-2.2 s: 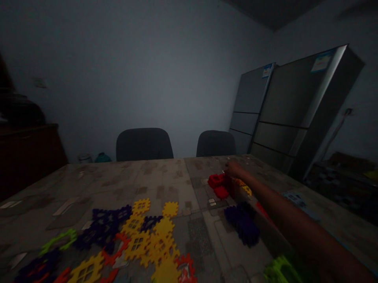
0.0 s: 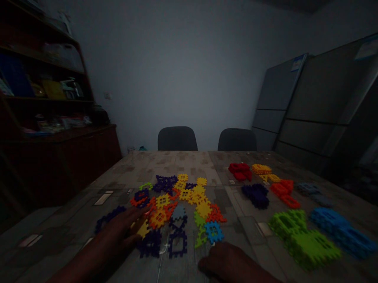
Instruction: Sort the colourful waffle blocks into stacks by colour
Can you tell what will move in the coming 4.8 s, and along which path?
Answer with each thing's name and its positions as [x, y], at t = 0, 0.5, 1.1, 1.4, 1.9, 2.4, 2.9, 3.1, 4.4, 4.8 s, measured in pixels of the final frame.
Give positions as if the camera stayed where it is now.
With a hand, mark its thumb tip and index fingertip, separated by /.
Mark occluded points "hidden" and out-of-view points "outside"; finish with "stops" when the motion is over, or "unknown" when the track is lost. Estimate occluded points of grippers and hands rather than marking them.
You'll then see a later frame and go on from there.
solid yellow square waffle block: [142, 230] [141, 230] [172, 271] [172, 273] outside [198, 282] outside outside outside outside
light blue square waffle block: [213, 232] [213, 232] [213, 232] [213, 232] [213, 232] [213, 232] [213, 232] [213, 232] [214, 237] [220, 249]
left hand: [135, 231]/[148, 210] [142, 216]/[148, 207] [163, 239]/[172, 230] outside/[182, 260] outside/[201, 274] outside/[206, 275] [158, 223]/[166, 218] [157, 226]/[167, 220] outside/[204, 280] outside/[196, 269]
right hand: [214, 282]/[207, 278] outside [217, 260]/[212, 269] [218, 253]/[215, 263] [219, 246]/[210, 247] [220, 241]/[214, 244] [226, 221]/[216, 214] [226, 222]/[216, 215] [222, 257]/[208, 226] [229, 268]/[210, 227]

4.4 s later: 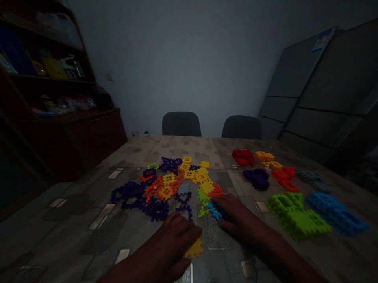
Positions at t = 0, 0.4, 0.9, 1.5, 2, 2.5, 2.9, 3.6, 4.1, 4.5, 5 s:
solid yellow square waffle block: [194, 247] [192, 244] [192, 247] [187, 240] stops
light blue square waffle block: [215, 210] [220, 219] [219, 223] [224, 242] [225, 243] [221, 239] stops
left hand: [189, 260]/[206, 240] [185, 247]/[199, 232] [197, 265]/[201, 245] [181, 225]/[188, 216] [178, 217]/[188, 219] [171, 207]/[179, 210] [161, 196]/[168, 192] [168, 199]/[178, 189] [170, 200]/[171, 193] [164, 197]/[171, 183] [167, 197]/[171, 182]
right hand: [221, 225]/[210, 201] [227, 234]/[212, 202] [225, 232]/[217, 204] [247, 256]/[213, 220] [243, 264]/[211, 223] [236, 249]/[210, 218] [223, 220]/[211, 211] [228, 213]/[216, 207] [228, 219]/[215, 214] [228, 218]/[220, 220] [230, 218]/[218, 209]

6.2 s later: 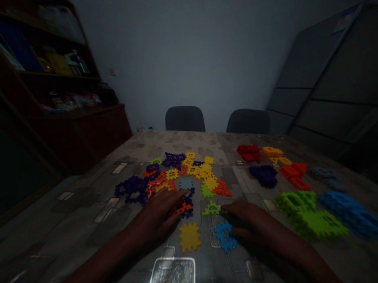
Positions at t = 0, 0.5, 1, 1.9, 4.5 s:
light blue square waffle block: [226, 236] [226, 238] [225, 233] [225, 227] [230, 216]
orange triangular waffle block: [184, 208] [190, 221] [202, 248] [188, 216] [176, 194]
left hand: [176, 212]/[187, 191] [182, 226]/[196, 205] [190, 256]/[209, 235] [183, 223]/[192, 198] [175, 197]/[177, 189]
right hand: [235, 233]/[220, 213] [244, 260]/[216, 223] [237, 248]/[218, 220] [237, 241]/[219, 221] [206, 265]/[194, 244]

